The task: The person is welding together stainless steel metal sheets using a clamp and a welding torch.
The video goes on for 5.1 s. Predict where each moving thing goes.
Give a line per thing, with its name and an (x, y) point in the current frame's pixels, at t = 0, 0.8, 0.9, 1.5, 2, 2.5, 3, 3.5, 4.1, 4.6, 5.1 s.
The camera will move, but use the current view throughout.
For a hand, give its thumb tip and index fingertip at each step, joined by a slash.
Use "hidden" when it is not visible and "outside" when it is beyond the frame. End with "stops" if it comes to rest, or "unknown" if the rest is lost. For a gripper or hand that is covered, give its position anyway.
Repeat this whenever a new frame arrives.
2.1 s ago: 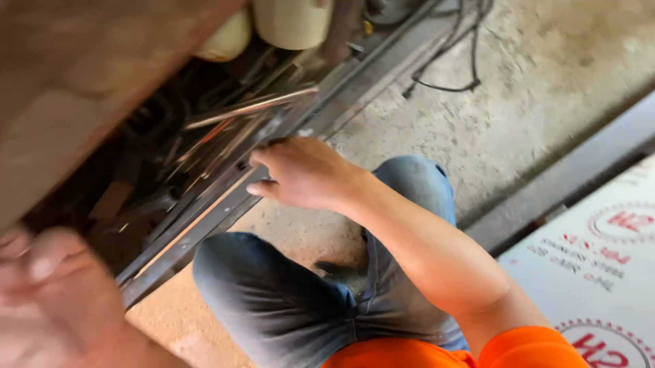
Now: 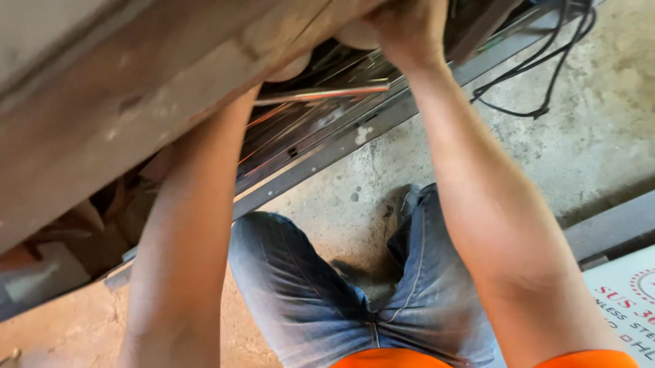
dark metal C-clamp: hidden hidden hidden hidden (395, 149) (366, 141) (410, 211) (416, 218) outside outside hidden
left hand: (362, 135)/(335, 61) (317, 84)/(302, 60) (340, 86)/(327, 63) (355, 50)/(343, 40) (282, 142)/(229, 94) (71, 338)/(90, 225) (88, 355)/(120, 304) (152, 259)/(181, 237) (434, 275)/(434, 314) unknown

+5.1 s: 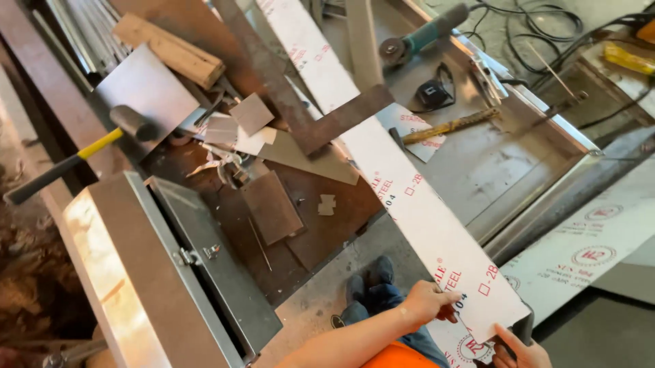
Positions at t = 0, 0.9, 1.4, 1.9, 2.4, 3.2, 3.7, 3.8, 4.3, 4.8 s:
dark metal C-clamp: (509, 340) (556, 278) outside outside outside (585, 32) (544, 0) (526, 12) outside outside
steel strip with white printed film: (379, 164) outside stops
right hand: (501, 330)/(500, 331) (553, 269)/(550, 279) outside outside outside/(642, 70) outside outside outside outside outside

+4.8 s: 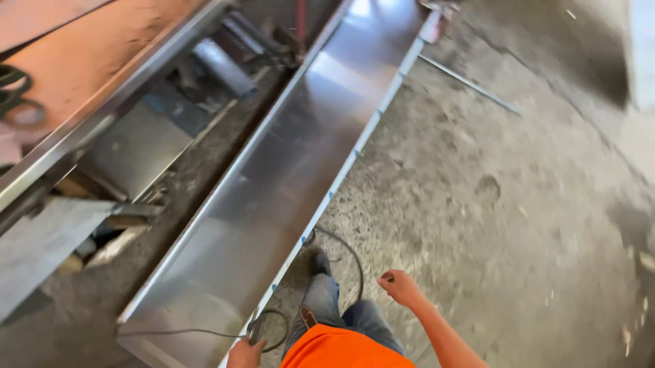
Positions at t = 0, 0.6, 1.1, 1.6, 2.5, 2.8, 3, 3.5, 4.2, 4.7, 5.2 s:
dark metal C-clamp: (254, 329) (331, 239) (359, 232) (379, 227) (324, 198) (276, 193) (246, 186) (238, 180) (197, 165) (273, 219) (300, 264)
long steel panel with folded edges: (281, 179) (281, 179) (284, 183) (278, 185) (215, 174) (202, 173) (209, 185) (248, 130) (210, 130) (210, 125) (222, 181)
left hand: (265, 340)/(251, 341) (353, 234)/(344, 245) unknown
right hand: (379, 275)/(382, 278) (375, 167)/(379, 166) (357, 165)/(346, 156) (357, 157)/(352, 150) (294, 81)/(282, 70) (280, 73)/(271, 65) (288, 75)/(279, 70) (302, 91)/(298, 89) (278, 69)/(268, 67) (262, 65)/(244, 52) (249, 116)/(250, 113)

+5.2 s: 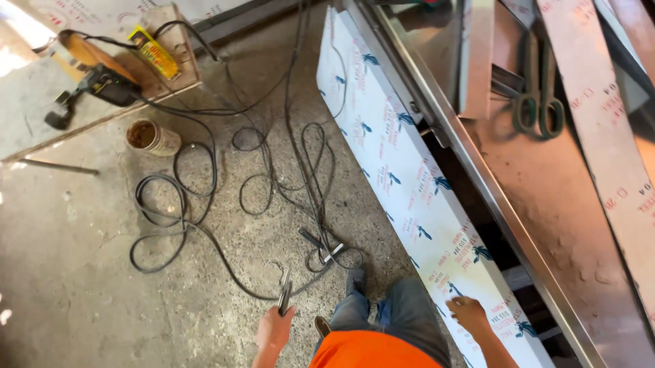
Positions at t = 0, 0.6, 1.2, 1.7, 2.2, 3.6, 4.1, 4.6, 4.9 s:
dark metal C-clamp: (285, 296) (326, 161) (266, 51) outside outside outside outside outside outside
left hand: (293, 310)/(282, 319) (327, 177)/(314, 181) (268, 55)/(254, 62) outside outside outside outside outside outside
right hand: (447, 304)/(451, 303) (343, 157)/(338, 168) (275, 51)/(276, 61) outside outside outside outside outside outside

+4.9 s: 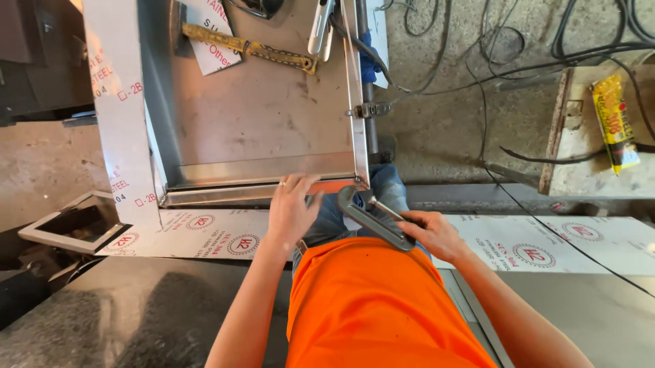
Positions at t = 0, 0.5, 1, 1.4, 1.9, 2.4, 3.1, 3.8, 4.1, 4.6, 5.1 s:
dark metal C-clamp: (376, 219) (370, 216) (321, 208) (321, 208) (325, 213) (324, 213) (323, 210) (323, 208) (322, 206) stops
left hand: (324, 198)/(320, 179) (332, 195)/(336, 179) (332, 167)/(326, 175) (338, 172)/(321, 174) (340, 173)/(322, 174) (339, 172)/(322, 173) (341, 178)/(322, 174) (342, 179)/(330, 176) (340, 183)/(324, 174) (311, 167)/(308, 158) (310, 168)/(305, 155)
right hand: (403, 225)/(400, 218) (395, 223)/(392, 216) (340, 233)/(341, 226) (337, 229)/(339, 223) (341, 241)/(352, 227) (347, 244)/(353, 237) (341, 242)/(342, 237) (339, 239)/(347, 235) (343, 227)/(340, 223) (339, 220)/(339, 224) (338, 218)/(333, 224)

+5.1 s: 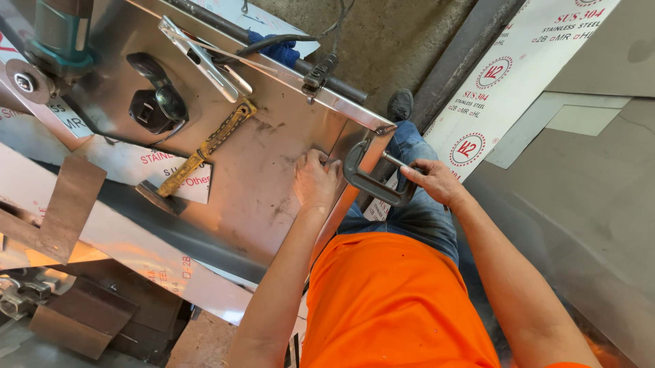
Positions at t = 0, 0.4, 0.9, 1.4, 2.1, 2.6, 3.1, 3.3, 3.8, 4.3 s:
dark metal C-clamp: (377, 177) (383, 181) (386, 181) (389, 183) (389, 183) (390, 183) (390, 184) (393, 182) (397, 183) (398, 179)
left hand: (338, 164)/(324, 160) (368, 145)/(355, 147) (362, 143)/(353, 151) (362, 143)/(354, 152) (363, 142)/(355, 152) (363, 143)/(354, 153) (364, 143)/(355, 153) (369, 145)/(361, 140) (377, 156)/(373, 131) (378, 157)/(368, 135)
right hand: (404, 169)/(406, 177) (405, 169)/(406, 177) (405, 170)/(408, 178) (444, 202)/(428, 176) (434, 174)/(435, 166) (439, 185)/(432, 183) (442, 173)/(435, 191) (443, 176)/(434, 190) (444, 175)/(435, 187) (443, 172)/(435, 185)

